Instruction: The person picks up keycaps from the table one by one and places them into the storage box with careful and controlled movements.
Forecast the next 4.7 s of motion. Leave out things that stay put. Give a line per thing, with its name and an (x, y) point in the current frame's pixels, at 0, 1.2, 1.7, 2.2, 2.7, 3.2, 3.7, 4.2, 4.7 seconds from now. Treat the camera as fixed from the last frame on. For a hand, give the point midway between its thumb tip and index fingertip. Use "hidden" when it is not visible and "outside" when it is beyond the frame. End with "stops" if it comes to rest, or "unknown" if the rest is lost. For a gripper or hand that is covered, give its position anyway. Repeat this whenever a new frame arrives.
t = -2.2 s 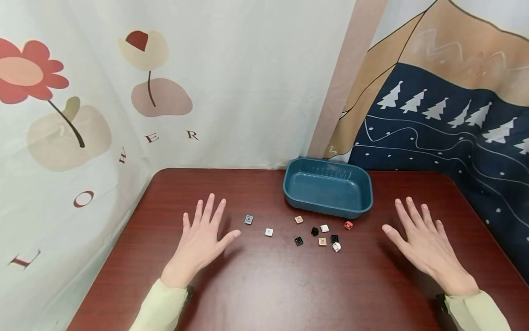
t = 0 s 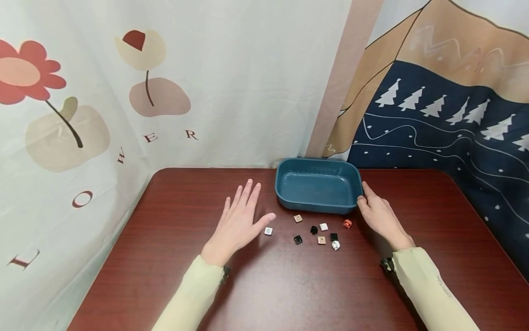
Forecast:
red keycap: (347, 223) (347, 223) (347, 223) (347, 223) (349, 225) (350, 226) (352, 228) (346, 213) (336, 196)
right hand: (356, 188) (357, 196) (358, 211) (344, 226) (341, 230) (342, 234) (343, 231) (337, 215) (327, 198)

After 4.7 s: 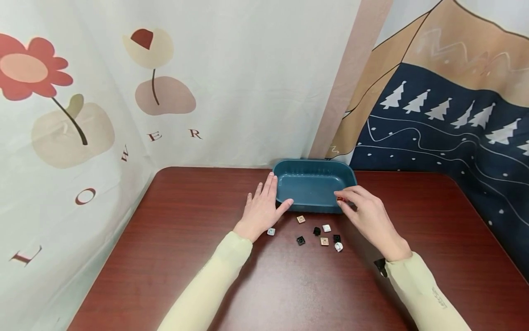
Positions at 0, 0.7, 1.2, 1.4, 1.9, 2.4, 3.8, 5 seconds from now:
red keycap: (340, 198) hidden hidden hidden hidden (328, 198) stops
right hand: (331, 200) (316, 187) (316, 188) (316, 190) (319, 185) (325, 202) (327, 253) (331, 250)

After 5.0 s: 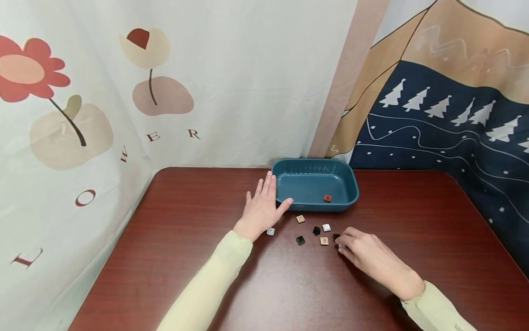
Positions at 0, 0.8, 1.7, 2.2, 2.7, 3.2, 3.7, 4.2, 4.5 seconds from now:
white keycap: hidden (337, 214) (324, 188) (320, 191) (317, 195) (314, 198) stops
right hand: (331, 249) (328, 215) (314, 186) (310, 185) (309, 187) (316, 184) (317, 197) (321, 217) (324, 230)

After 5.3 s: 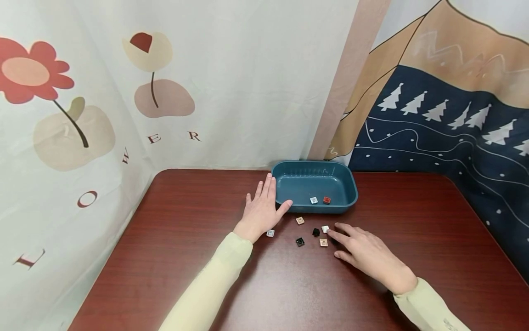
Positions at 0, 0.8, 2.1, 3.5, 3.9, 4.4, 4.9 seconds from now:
black keycap: hidden hidden (340, 215) (327, 186) (321, 187) (320, 189) (318, 194)
right hand: (324, 244) (328, 248) (331, 219) (317, 186) (312, 186) stops

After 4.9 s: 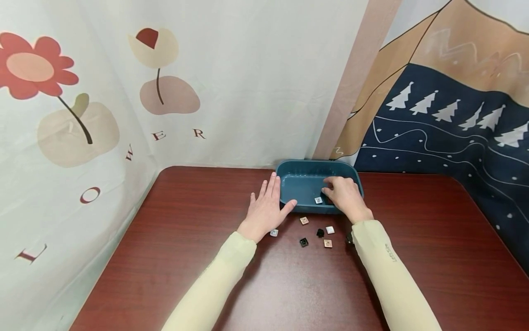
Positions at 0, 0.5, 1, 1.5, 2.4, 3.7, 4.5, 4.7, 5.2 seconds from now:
beige keycap: (328, 244) (328, 244) (328, 244) (328, 244) (328, 244) hidden (340, 210) (341, 205) (342, 193)
right hand: (317, 185) (320, 185) (320, 195) (319, 216) (316, 245) (318, 248) (332, 213) (333, 207) (334, 194)

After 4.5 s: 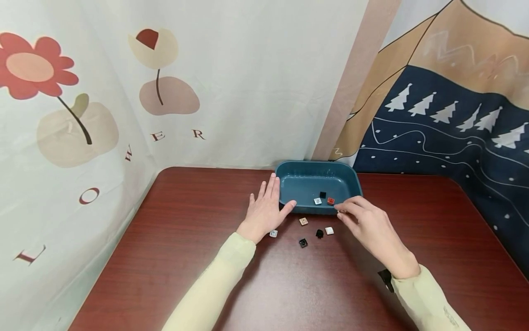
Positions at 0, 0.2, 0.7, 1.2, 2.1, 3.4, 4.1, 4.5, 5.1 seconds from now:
beige keycap: (339, 211) (340, 205) (341, 193) (336, 186) hidden (332, 191) stops
right hand: (331, 214) (332, 207) (333, 195) (328, 187) (322, 187) (339, 182) (344, 196) stops

